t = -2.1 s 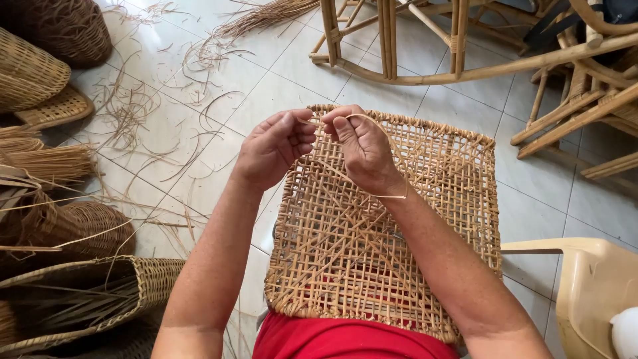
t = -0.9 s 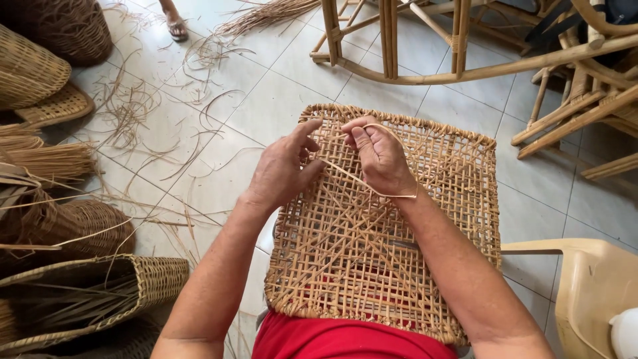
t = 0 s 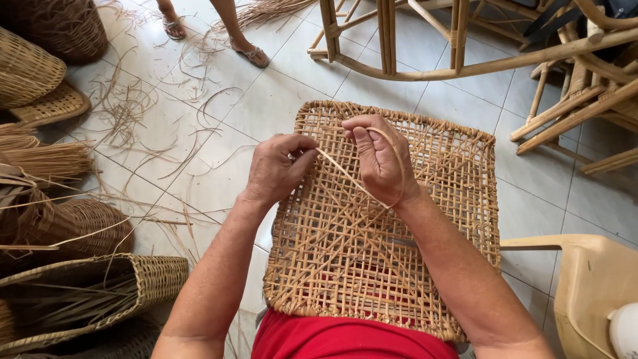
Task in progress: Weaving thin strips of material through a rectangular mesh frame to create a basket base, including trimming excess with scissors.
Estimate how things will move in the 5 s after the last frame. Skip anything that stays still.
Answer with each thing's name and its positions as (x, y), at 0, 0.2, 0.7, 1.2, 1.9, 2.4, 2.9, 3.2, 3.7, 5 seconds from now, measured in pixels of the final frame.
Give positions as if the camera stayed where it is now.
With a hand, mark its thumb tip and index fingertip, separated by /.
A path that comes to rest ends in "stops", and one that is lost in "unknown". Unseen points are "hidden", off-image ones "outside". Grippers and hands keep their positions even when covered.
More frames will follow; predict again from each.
thin rattan weaving strip: (397, 197) (396, 199) (395, 201) (407, 205) (409, 204) (399, 211) (408, 208) (399, 213) (398, 208) (352, 223)
left hand: (315, 150)/(315, 147) (321, 150)/(319, 150) (322, 161)/(323, 158) (326, 187)/(327, 186) (327, 188)/(326, 187) (327, 182)/(330, 180) (305, 132)/(317, 126) (315, 141)/(326, 139) (308, 158)/(305, 148) (308, 165)/(309, 160)
right hand: (358, 127)/(342, 123) (356, 131)/(339, 128) (350, 139)/(336, 142) (344, 145)/(333, 149) (339, 149)/(331, 150) (333, 159)/(329, 159) (349, 139)/(333, 140) (341, 136)/(324, 137) (341, 147)/(329, 150) (307, 158)/(320, 164)

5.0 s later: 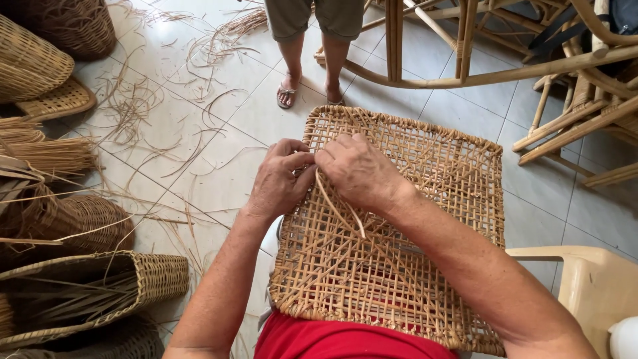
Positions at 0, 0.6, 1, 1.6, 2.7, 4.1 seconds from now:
thin rattan weaving strip: (359, 227) (370, 205) (395, 177) (379, 195) (382, 195) (408, 197)
left hand: (316, 168)/(317, 163) (317, 166)/(322, 164) (319, 175)/(323, 149) (334, 217)/(354, 194) (337, 218)/(353, 191) (317, 168)/(316, 161)
right hand: (317, 161)/(328, 167) (329, 147)/(324, 152) (336, 135)/(332, 140) (328, 147)/(325, 148) (330, 147)/(326, 154) (347, 157)/(339, 160)

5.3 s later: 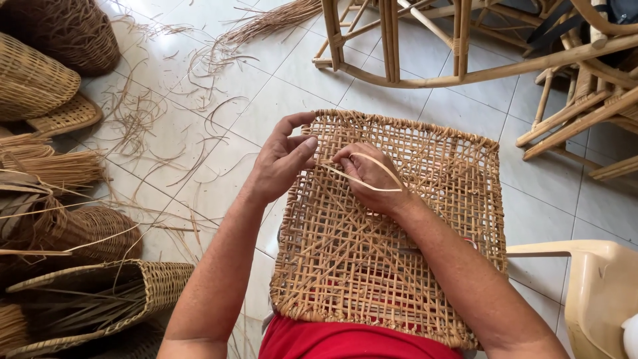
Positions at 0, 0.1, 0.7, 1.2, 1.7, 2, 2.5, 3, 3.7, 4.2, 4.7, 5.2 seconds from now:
thin rattan weaving strip: (399, 188) (399, 189) (391, 193) (387, 192) (383, 183) (373, 201) (329, 193) (364, 238) (403, 233) (417, 230) (398, 229) (329, 210)
red-handled scissors: (413, 250) (413, 250) (413, 250) (413, 250) (413, 250) (413, 250) (413, 250) (448, 257) (462, 266) (429, 259) (410, 250) (349, 209)
left hand: (314, 144)/(313, 119) (317, 142)/(316, 116) (334, 132)/(326, 108) (313, 126)/(315, 109) (323, 131)/(323, 109) (306, 127)/(315, 118) (319, 176)/(334, 175) (372, 227)/(381, 209) (404, 237)/(421, 219) (417, 243)/(419, 227) (401, 235)/(401, 222) (331, 205)/(327, 191)
right hand: (342, 159)/(335, 161) (343, 159)/(335, 161) (338, 161)/(332, 161) (339, 163)/(333, 163) (342, 161)/(336, 162) (351, 153)/(341, 150) (346, 215)/(316, 208) (450, 269)/(451, 240) (489, 280)/(485, 277) (423, 292)/(413, 277) (396, 275)/(413, 269) (358, 247)/(375, 239)

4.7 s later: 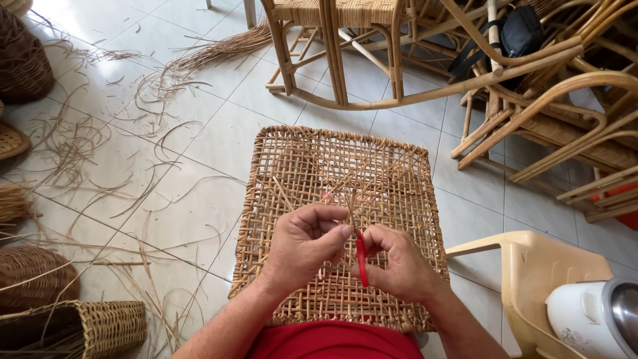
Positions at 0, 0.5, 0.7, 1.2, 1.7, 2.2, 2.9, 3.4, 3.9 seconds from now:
thin rattan weaving strip: (347, 224) (285, 214) (279, 216) (286, 208) (305, 194) (340, 184) (356, 170) stops
red-handled scissors: (360, 244) (302, 212) (297, 209) (343, 197) (393, 232) (373, 228) stops
left hand: (349, 229)/(349, 218) (286, 209)/(282, 197) (281, 208)/(277, 198) (280, 209)/(271, 188) (268, 135)/(259, 129) (317, 108)/(312, 106) (272, 96)/(296, 108) (278, 147)/(276, 151) (278, 146)/(278, 149)
right hand: (349, 267)/(364, 261) (314, 246)/(328, 238) (309, 238)/(323, 233) (352, 218)/(365, 223) (413, 249)/(423, 258) (336, 157)/(336, 138) (331, 135)/(322, 129) (322, 141)/(313, 138) (325, 142)/(313, 136)

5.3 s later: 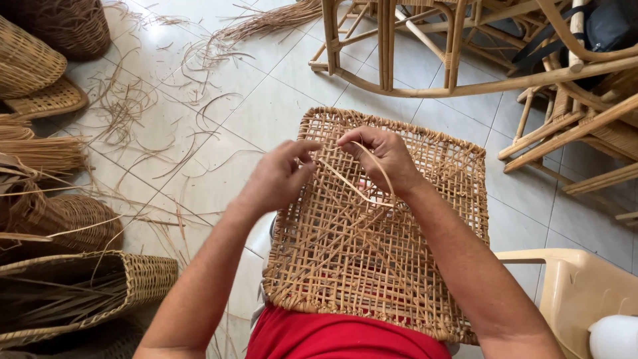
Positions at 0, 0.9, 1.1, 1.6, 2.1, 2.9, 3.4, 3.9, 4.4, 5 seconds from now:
thin rattan weaving strip: (387, 184) (350, 189) (347, 189) (358, 196) (373, 196) (399, 186) (399, 189) (396, 191) (400, 191) (397, 195)
left hand: (315, 169)/(322, 146) (333, 206)/(341, 192) (333, 206)/(340, 190) (331, 205)/(343, 190) (336, 207)/(344, 190) (304, 138)/(313, 120) (332, 137)/(341, 114) (342, 127)/(339, 112) (331, 124)/(332, 111) (337, 123)/(336, 113)
right hand: (342, 146)/(337, 146) (322, 144)/(315, 154) (319, 144)/(314, 156) (324, 153)/(322, 163) (335, 158)/(331, 166) (336, 155)/(330, 163) stops

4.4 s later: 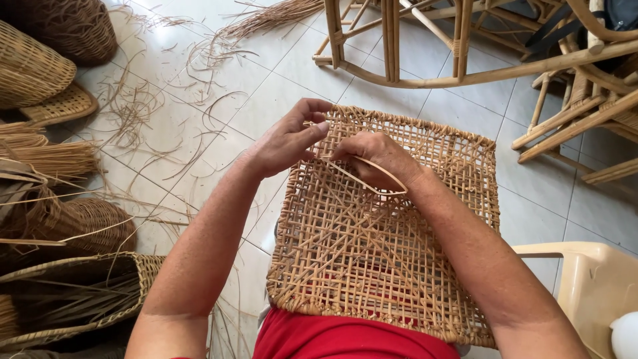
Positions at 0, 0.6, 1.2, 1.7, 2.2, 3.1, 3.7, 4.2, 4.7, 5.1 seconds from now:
thin rattan weaving strip: (404, 189) (400, 194) (398, 194) (397, 191) (387, 198) (398, 199) (400, 192) (399, 187) (398, 186) (396, 192)
left hand: (329, 123)/(331, 109) (336, 122)/(335, 111) (308, 117)/(313, 109) (298, 119)/(308, 111) (283, 121)/(295, 113) (306, 146)/(314, 140) (339, 129)/(337, 116) (319, 128)/(321, 116) (313, 124)/(317, 115) (307, 125)/(312, 116)
right hand: (342, 156)/(332, 162) (341, 156)/(335, 164) (340, 157)/(330, 163) (338, 155)/(329, 160) (328, 160)/(322, 165) (341, 157)/(330, 164) (342, 156)/(334, 165) (340, 154)/(332, 164) (340, 157)/(329, 165) (334, 161)/(330, 166)

